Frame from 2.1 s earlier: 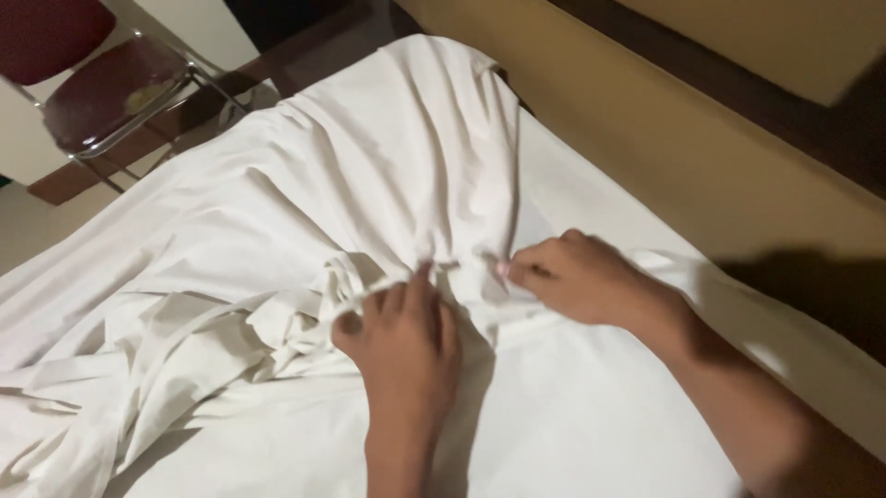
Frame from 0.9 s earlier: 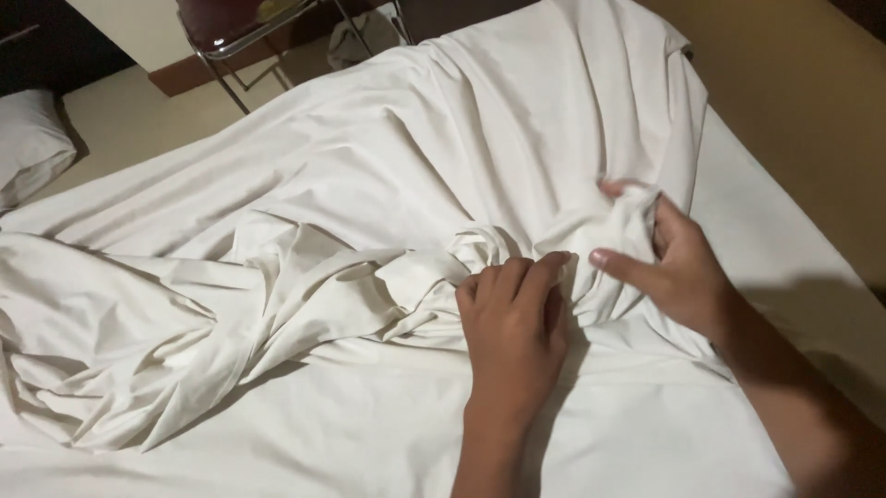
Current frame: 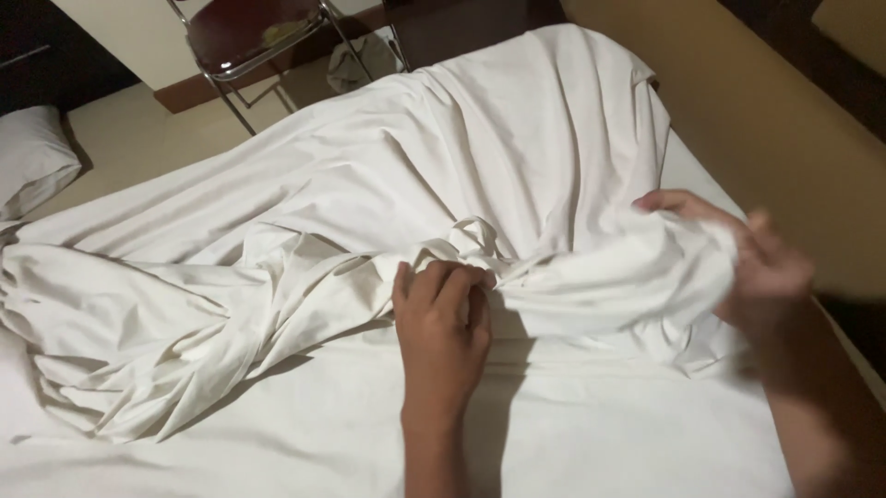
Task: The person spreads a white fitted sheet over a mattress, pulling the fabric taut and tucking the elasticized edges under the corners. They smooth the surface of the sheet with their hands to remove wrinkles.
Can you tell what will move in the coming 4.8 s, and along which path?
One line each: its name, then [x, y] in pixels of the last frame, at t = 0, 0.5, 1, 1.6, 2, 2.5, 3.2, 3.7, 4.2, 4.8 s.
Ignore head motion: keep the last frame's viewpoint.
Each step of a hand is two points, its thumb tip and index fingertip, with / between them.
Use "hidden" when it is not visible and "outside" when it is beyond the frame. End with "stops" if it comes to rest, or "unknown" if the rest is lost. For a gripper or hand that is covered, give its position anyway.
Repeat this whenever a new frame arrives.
white bed sheet: [360, 256] [355, 260] [343, 248] [340, 240] [336, 249] [333, 245] [324, 241] [322, 220] [347, 210] [339, 204]
left hand: [478, 289]/[484, 279] [476, 322]/[488, 278] [470, 272]/[472, 255] [497, 210]/[492, 190] [486, 250]/[479, 237] [483, 221]/[474, 164] [436, 276]/[437, 261] [448, 191]/[449, 178] [499, 224]/[481, 168] [496, 224]/[474, 173]
right hand: [710, 196]/[645, 208] [537, 331]/[545, 283] [535, 315]/[547, 281] [573, 269]/[575, 265] [565, 319]/[562, 236] [616, 155]/[609, 130] [508, 268]/[510, 250] [535, 179]/[535, 183] [507, 231]/[502, 180] [515, 230]/[518, 184]

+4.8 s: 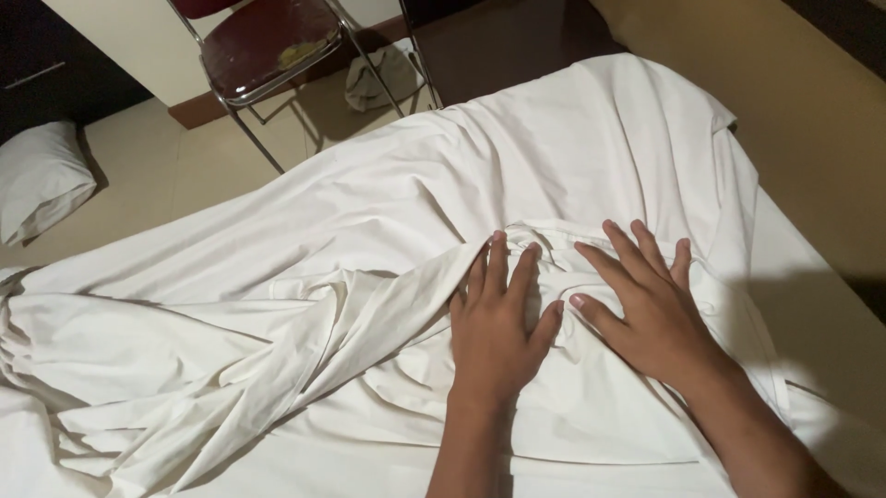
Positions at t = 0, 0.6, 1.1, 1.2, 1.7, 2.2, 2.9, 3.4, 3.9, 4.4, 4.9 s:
white bed sheet: [374, 277] [391, 276] [394, 274] [395, 274] [412, 261] [397, 276] [352, 294] [332, 287] [337, 283] [386, 257] [355, 265]
left hand: [559, 305]/[532, 245] [575, 293]/[580, 274] [588, 280]/[593, 259] [582, 273]/[589, 255] [647, 212]/[653, 198] [559, 255]/[565, 213] [478, 305]/[461, 271] [417, 309]/[400, 273] [440, 271]/[435, 262] [554, 185]/[552, 175] [421, 254]/[405, 216]
right hand: [576, 306]/[579, 250] [673, 254]/[654, 238] [648, 281]/[652, 274] [652, 277]/[658, 275] [696, 216]/[705, 209] [684, 231]/[683, 227] [567, 274]/[575, 202] [440, 297]/[424, 260] [466, 258]/[470, 251] [583, 180]/[592, 186] [556, 191]/[572, 152]

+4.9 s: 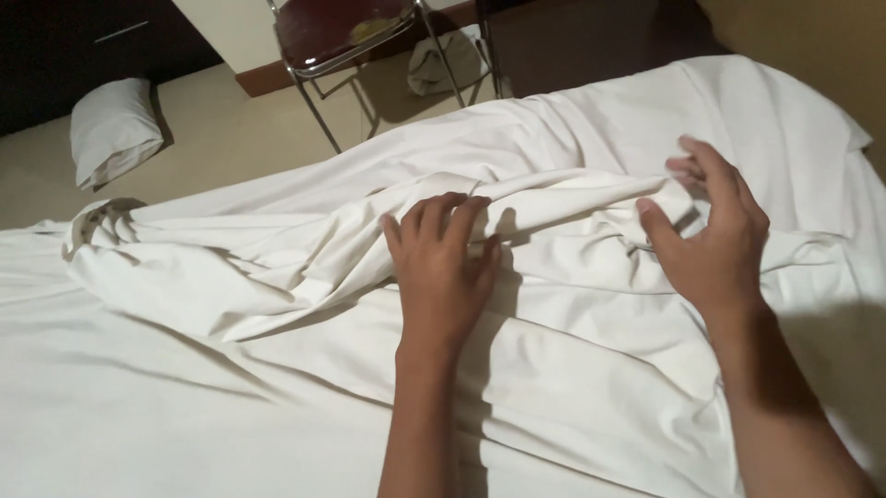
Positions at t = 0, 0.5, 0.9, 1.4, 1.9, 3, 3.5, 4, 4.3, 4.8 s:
white bed sheet: [422, 249] [370, 265] [346, 271] [353, 261] [375, 259] [389, 257] [443, 252] [485, 249] stops
left hand: [494, 246]/[485, 203] [465, 282]/[454, 233] [427, 287]/[421, 238] [411, 268]/[408, 251] [428, 260]/[417, 223] [554, 294]/[542, 243] [577, 280]/[576, 232] [596, 225]/[596, 207] [604, 239]/[607, 222] [605, 261]/[608, 252]
right hand: [652, 196]/[681, 154] [545, 274]/[555, 195] [456, 255]/[438, 208] [451, 232]/[445, 223] [550, 192]/[547, 181] [577, 259]/[577, 222] [657, 228]/[661, 211] [717, 203]/[705, 198] [682, 259]/[670, 235] [686, 262]/[676, 255]

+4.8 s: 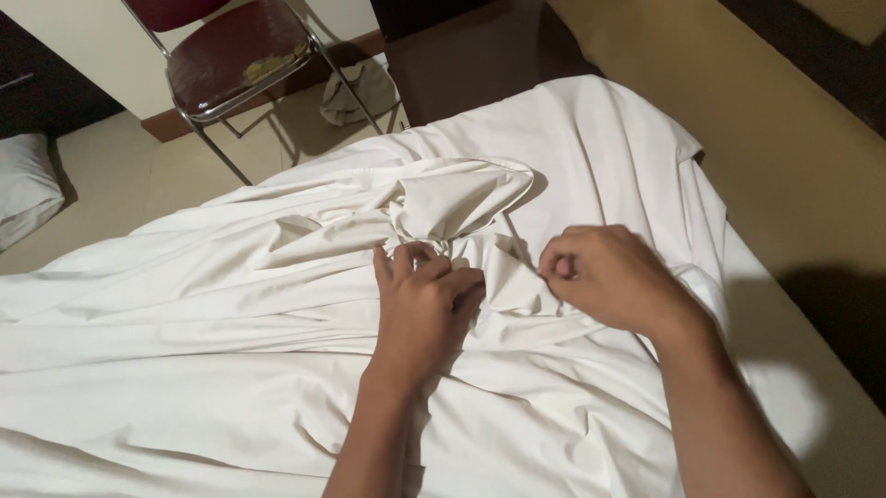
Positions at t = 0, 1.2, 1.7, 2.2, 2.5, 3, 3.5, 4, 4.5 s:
white bed sheet: [353, 297] [362, 290] [375, 285] [382, 274] [365, 282] [327, 302] [292, 328] [280, 357] [252, 402]
left hand: [479, 293]/[481, 284] [508, 221]/[508, 222] [494, 219]/[494, 207] [550, 136]/[544, 133] [489, 234]/[472, 171] [407, 375]/[376, 327] [411, 389]/[387, 344] [427, 392]/[408, 354] [455, 437]/[446, 393]
right hand: [556, 283]/[550, 276] [556, 195]/[554, 188] [556, 201]/[567, 194] [655, 144]/[657, 132] [612, 166]/[613, 140] [468, 313]/[450, 248] [464, 317]/[449, 257] [467, 320]/[455, 264] [523, 411]/[517, 388]

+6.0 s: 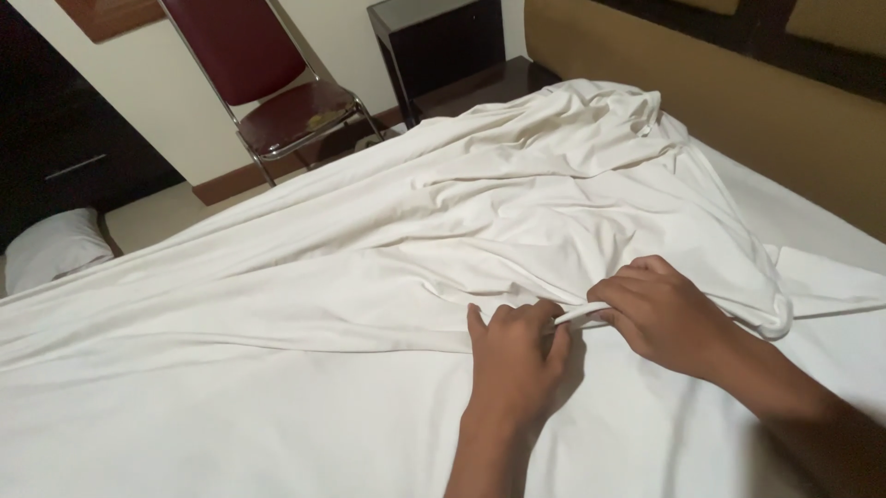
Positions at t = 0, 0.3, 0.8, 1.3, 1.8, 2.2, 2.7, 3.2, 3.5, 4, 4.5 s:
white bed sheet: [395, 249] [400, 254] [401, 256] [400, 257] [407, 259] [405, 259] [405, 257] [406, 256] [404, 255] [415, 256] [415, 256]
left hand: [566, 330]/[561, 322] [584, 339]/[569, 326] [563, 346]/[561, 330] [568, 341]/[557, 322] [571, 337]/[565, 322] [577, 333]/[566, 323] [581, 346]/[569, 302] [576, 337]/[565, 312] [614, 366]/[587, 288] [603, 360]/[586, 299] [601, 358]/[588, 297]
right hand: [606, 314]/[598, 302] [592, 335]/[586, 321] [595, 334]/[579, 288] [596, 311]/[587, 296] [601, 325]/[594, 285] [602, 313]/[606, 301] [603, 297]/[590, 270] [604, 307]/[600, 292] [602, 312]/[602, 305] stops

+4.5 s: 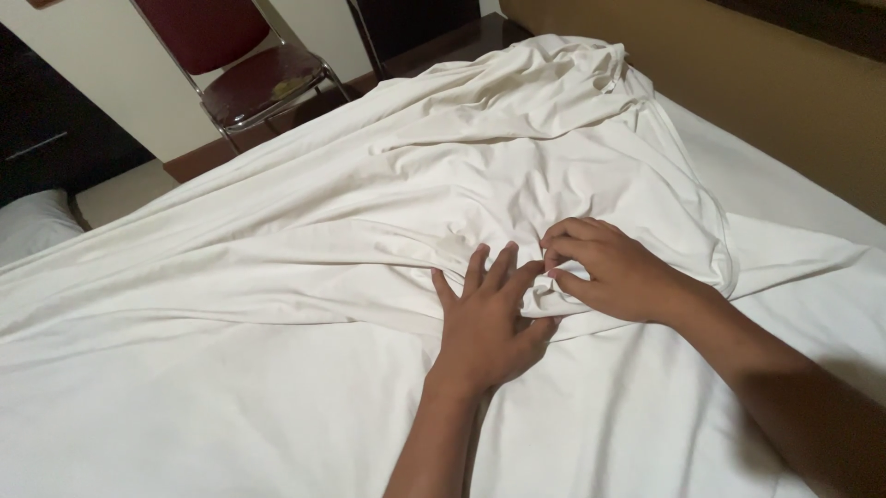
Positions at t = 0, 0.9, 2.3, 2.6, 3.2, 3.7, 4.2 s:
white bed sheet: [367, 228] [378, 223] [431, 201] [476, 192] [475, 196] [453, 194] [449, 186]
left hand: [553, 324]/[542, 265] [550, 326]/[539, 265] [678, 251]/[702, 209] [762, 200]/[787, 143] [835, 188]/[825, 160] [693, 149]/[694, 135] [688, 123]/[682, 123]
right hand: [554, 277]/[558, 271] [554, 279]/[553, 270] [745, 286]/[764, 243] [830, 249]/[846, 247] outside [800, 117]/[802, 113] [733, 145]/[740, 148]

